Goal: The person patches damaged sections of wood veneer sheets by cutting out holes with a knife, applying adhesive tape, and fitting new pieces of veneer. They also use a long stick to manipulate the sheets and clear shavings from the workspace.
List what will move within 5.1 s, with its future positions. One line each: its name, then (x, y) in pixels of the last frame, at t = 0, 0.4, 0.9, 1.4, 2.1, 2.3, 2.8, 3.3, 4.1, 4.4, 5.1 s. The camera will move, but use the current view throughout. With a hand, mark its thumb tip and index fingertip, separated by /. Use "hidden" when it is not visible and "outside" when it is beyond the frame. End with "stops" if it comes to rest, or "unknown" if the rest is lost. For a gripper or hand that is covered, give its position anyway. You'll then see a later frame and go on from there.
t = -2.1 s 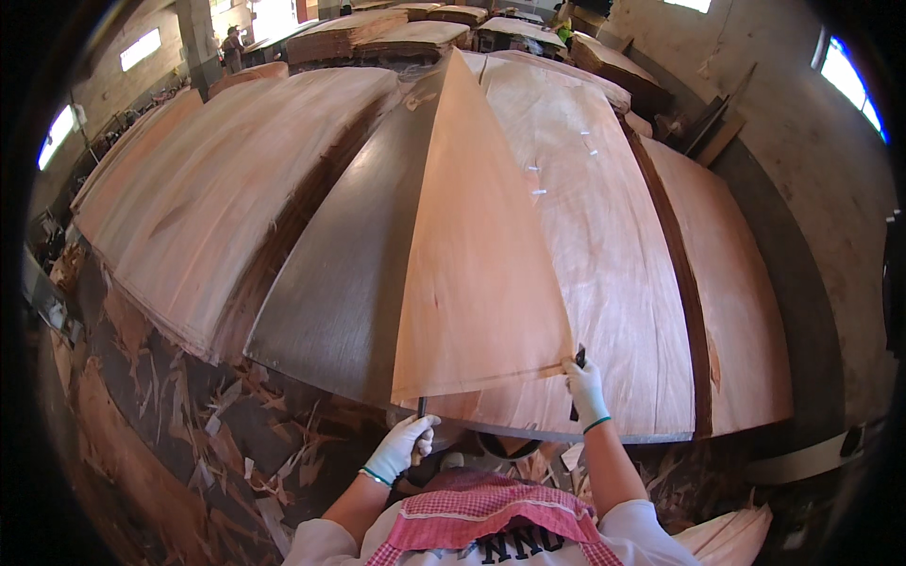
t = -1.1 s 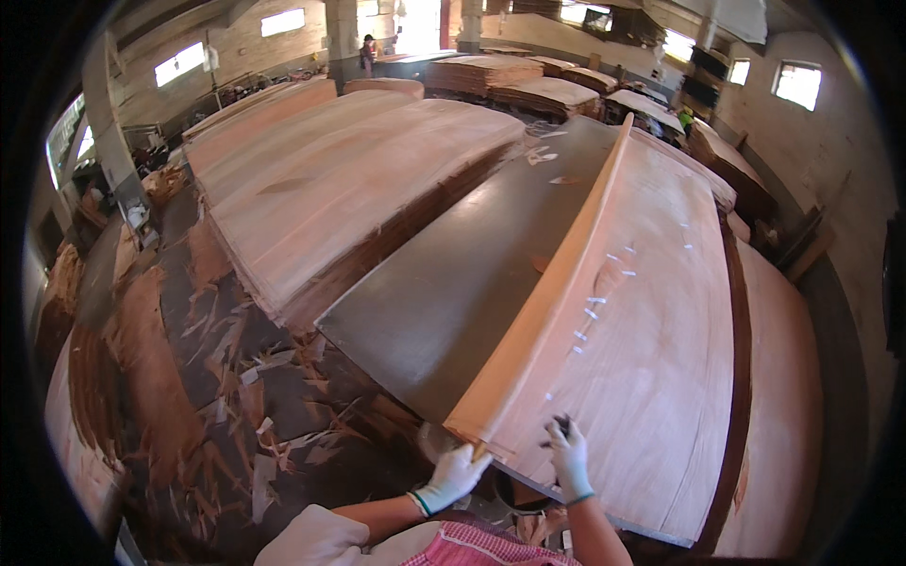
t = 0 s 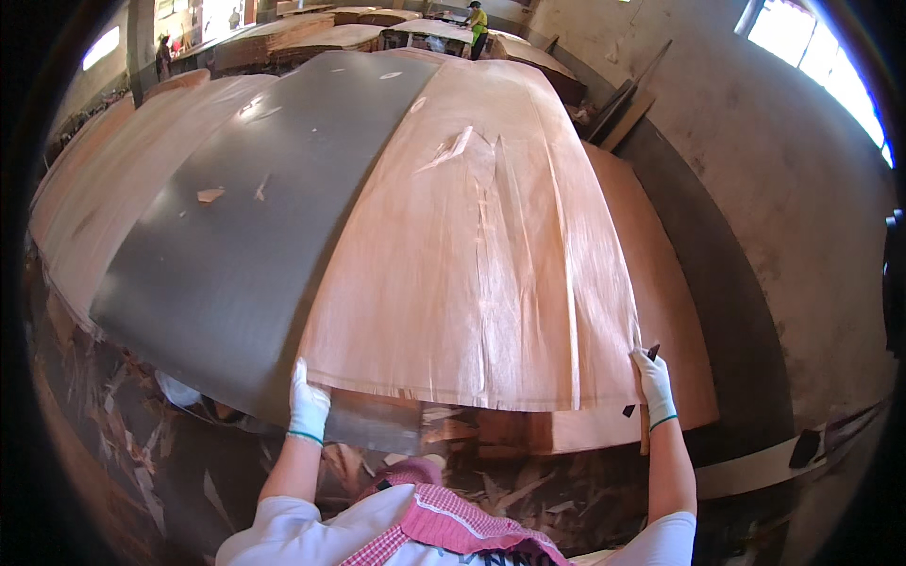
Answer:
tape-patched veneer sheet: (478, 226) (528, 246) (567, 267) (571, 286) (584, 298) (582, 305) (579, 325) (574, 352) (584, 350) (582, 326) (596, 304)
long bamboo stick: (644, 429) (687, 419) (710, 406) hidden hidden hidden (703, 405) (703, 405) hidden hidden (701, 335)
small dark knife: (650, 357) (689, 361) (710, 364) (700, 372) (698, 372) (699, 374) (696, 375) (680, 385) hidden hidden hidden
left hand: (299, 358)/(312, 352) (379, 346)/(386, 345) (455, 373)/(451, 370) (488, 393)/(479, 388) (534, 397)/(524, 394) (542, 402)/(536, 400) (537, 424)/(533, 425) (535, 428)/(536, 432) (556, 439)/(548, 442) (611, 418)/(605, 409) (602, 423)/(590, 413)
right hand: (636, 351)/(631, 358) (680, 356)/(678, 365) (703, 361)/(702, 366) (694, 373)/(693, 374) (695, 372)/(697, 370) (696, 373)/(698, 371) (692, 374)/(697, 374) (675, 385)/(677, 381) (676, 404)/(681, 403) (673, 419)/(676, 419) (713, 405)/(716, 408)

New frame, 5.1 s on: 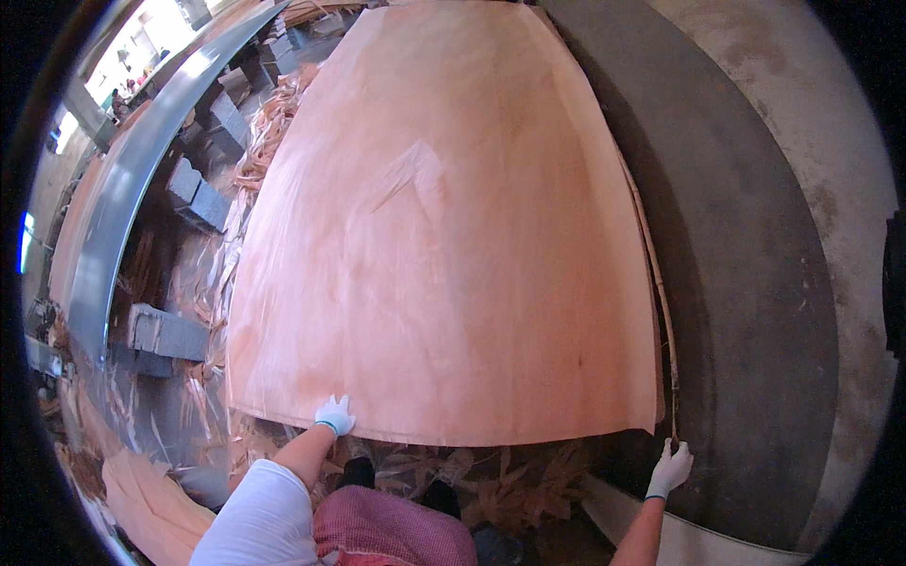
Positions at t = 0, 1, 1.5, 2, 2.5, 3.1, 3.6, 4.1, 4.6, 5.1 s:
tape-patched veneer sheet: (446, 205) (420, 209) stops
long bamboo stick: (654, 262) (530, 149) (482, 168) (495, 180) (486, 172) (278, 246) (245, 293) (241, 341) (194, 332) (222, 253)
small dark knife: hidden hidden hidden hidden hidden (268, 470) (514, 546) (327, 433) hidden hidden
thin veneer scrap: (396, 181) (396, 181) (396, 181) (404, 188) (337, 310) hidden hidden hidden hidden hidden
left hand: (355, 418)/(346, 395) (334, 333)/(327, 329) (390, 265)/(389, 234) (398, 222)/(395, 215) (322, 360)/(327, 338) (276, 371)/(292, 383) (223, 426)/(221, 428) (208, 491)/(209, 491) (169, 498)/(169, 501) (155, 472)/(152, 472)
right hand: (671, 440)/(680, 448) (554, 389)/(562, 402) (468, 407)/(487, 411) (470, 408)/(493, 414) (469, 408)/(490, 410) (253, 478)/(271, 474) (510, 542)/(509, 547) (312, 434)/(321, 432) (202, 381)/(213, 382) (167, 372)/(175, 375)

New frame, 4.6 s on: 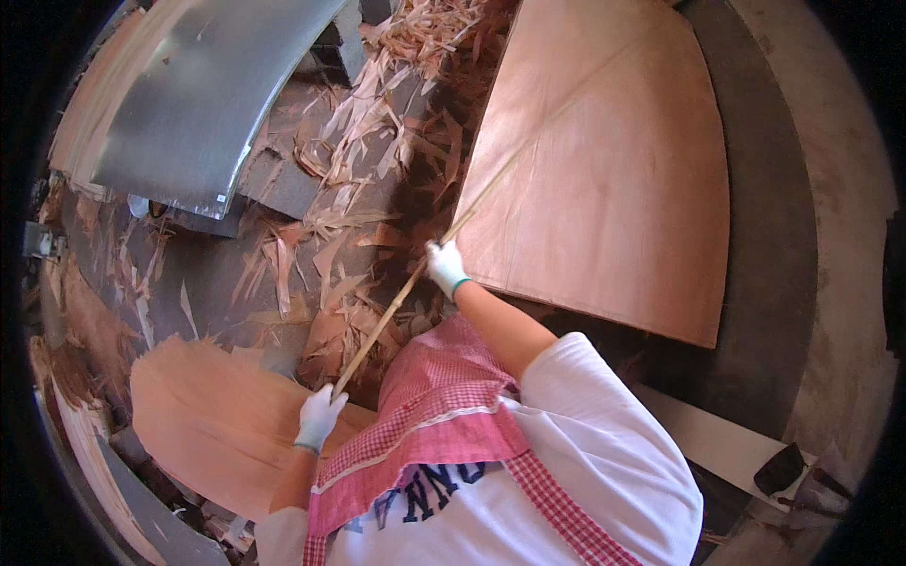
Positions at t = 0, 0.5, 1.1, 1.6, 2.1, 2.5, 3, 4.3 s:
long bamboo stick: (488, 191) (541, 134) (536, 143) (475, 25) (477, 3) (550, 12) (607, 72) (611, 84)
small dark knife: hidden hidden hidden (454, 181) (519, 229) (572, 202) (646, 153) (650, 152)
left hand: (346, 398)/(334, 402) (289, 359)/(279, 361) (257, 307)/(259, 310) (327, 171)/(320, 173) (331, 132)/(323, 138) (475, 50)/(466, 52) (595, 93)/(590, 96) (622, 133)/(640, 129)
right hand: (428, 242)/(438, 245) (397, 223)/(403, 230) (384, 203)/(391, 213) (448, 170)/(443, 176) (536, 205)/(528, 208) (573, 187)/(566, 193) (641, 148)/(641, 155) (643, 142)/(650, 155)

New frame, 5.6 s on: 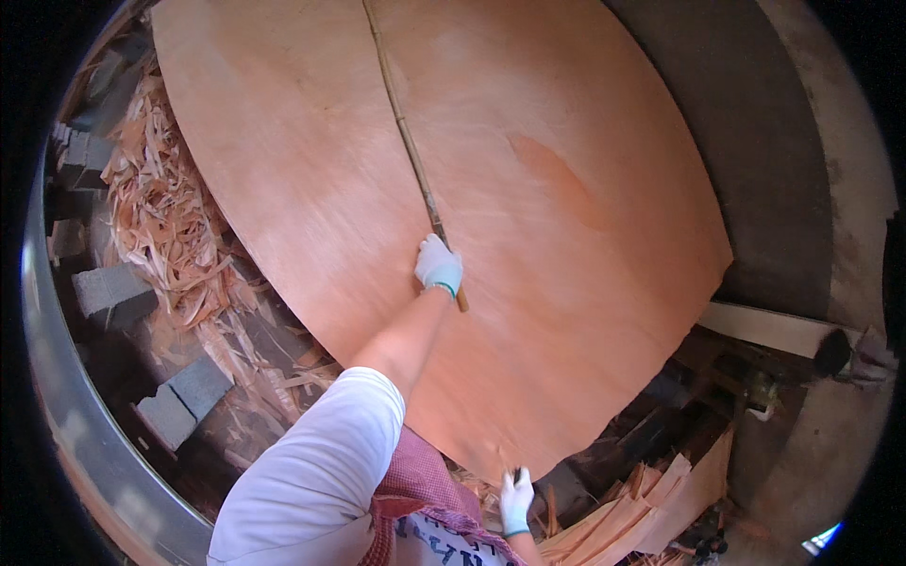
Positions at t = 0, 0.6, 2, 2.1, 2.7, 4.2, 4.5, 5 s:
long bamboo stick: (401, 120) (201, 289) (391, 548) (389, 548) outside outside outside outside
small dark knife: (517, 475) hidden (523, 537) (517, 540) hidden outside outside outside
left hand: (454, 252)/(435, 244) (292, 467)/(293, 464) outside outside outside outside outside outside
right hand: (507, 472)/(513, 470) (542, 526)/(551, 518) (518, 544)/(520, 536) (514, 546)/(516, 538) (525, 533)/(529, 531) outside outside outside

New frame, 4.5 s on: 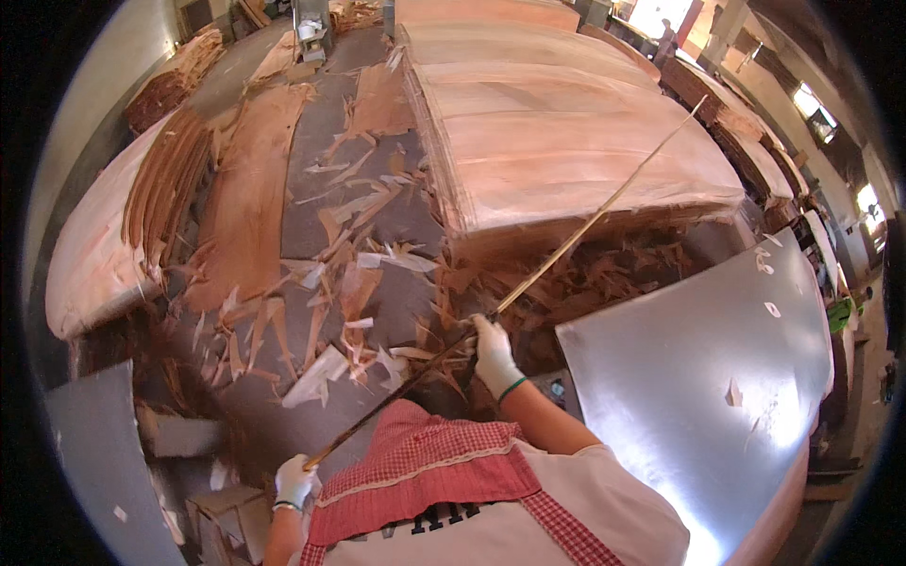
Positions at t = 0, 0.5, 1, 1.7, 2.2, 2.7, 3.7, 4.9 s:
long bamboo stick: (538, 276) (471, 122) (494, 99) (433, 132) (437, 114) (441, 94) (442, 100) (398, 124)
small dark knife: (490, 320) (488, 213) (480, 204) (461, 97) (442, 97) (490, 95) (495, 91) (527, 95)
torn veneer sheet: (580, 156) (580, 156) (580, 156) (544, 133) (548, 130) (516, 130) (525, 115) (595, 140)
left hand: (317, 465)/(311, 465) (348, 189)/(341, 190) (396, 118)/(390, 121) (423, 131)/(419, 135) (432, 151)/(432, 155) (438, 89)/(430, 100) (442, 48)/(440, 49) outside
right hand: (478, 313)/(471, 320) (489, 192)/(486, 194) (473, 198)/(473, 206) (459, 96)/(463, 100) (440, 97)/(443, 101) (488, 93)/(488, 97) (492, 93)/(487, 93) (516, 95)/(518, 110)

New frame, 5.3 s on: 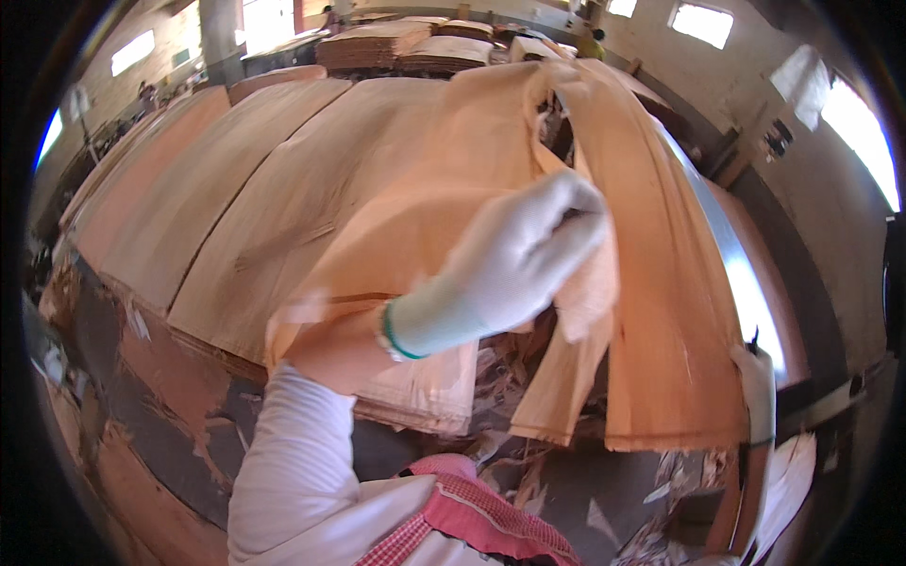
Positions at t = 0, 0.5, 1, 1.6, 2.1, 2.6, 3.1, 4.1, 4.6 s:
long bamboo stick: hidden hidden hidden hidden (761, 372) (770, 387) (769, 385) (773, 378) (785, 376)
small dark knife: (753, 342) (813, 318) (799, 303) (765, 317) (747, 327) (756, 347) (757, 344) (762, 340) (749, 358)
torn veneer sheet: (566, 170) (675, 187) (715, 249) (692, 264) (727, 271) (732, 260) (719, 261) (711, 260) (720, 288)
left hand: (592, 227)/(593, 225) (779, 202)/(775, 202) (772, 272)/(769, 272) (727, 336)/(724, 339) (732, 324)/(730, 325) (740, 354)/(739, 356) (725, 364)/(720, 366) (719, 362)/(714, 364) (720, 363)/(713, 363)
right hand: (739, 353)/(730, 356) (801, 323)/(795, 325) (793, 306)/(788, 307) (758, 317)/(757, 320) (748, 328)/(746, 329) (756, 347)/(755, 348) (757, 344)/(756, 345) (762, 340)/(763, 342) (748, 357)/(750, 353)

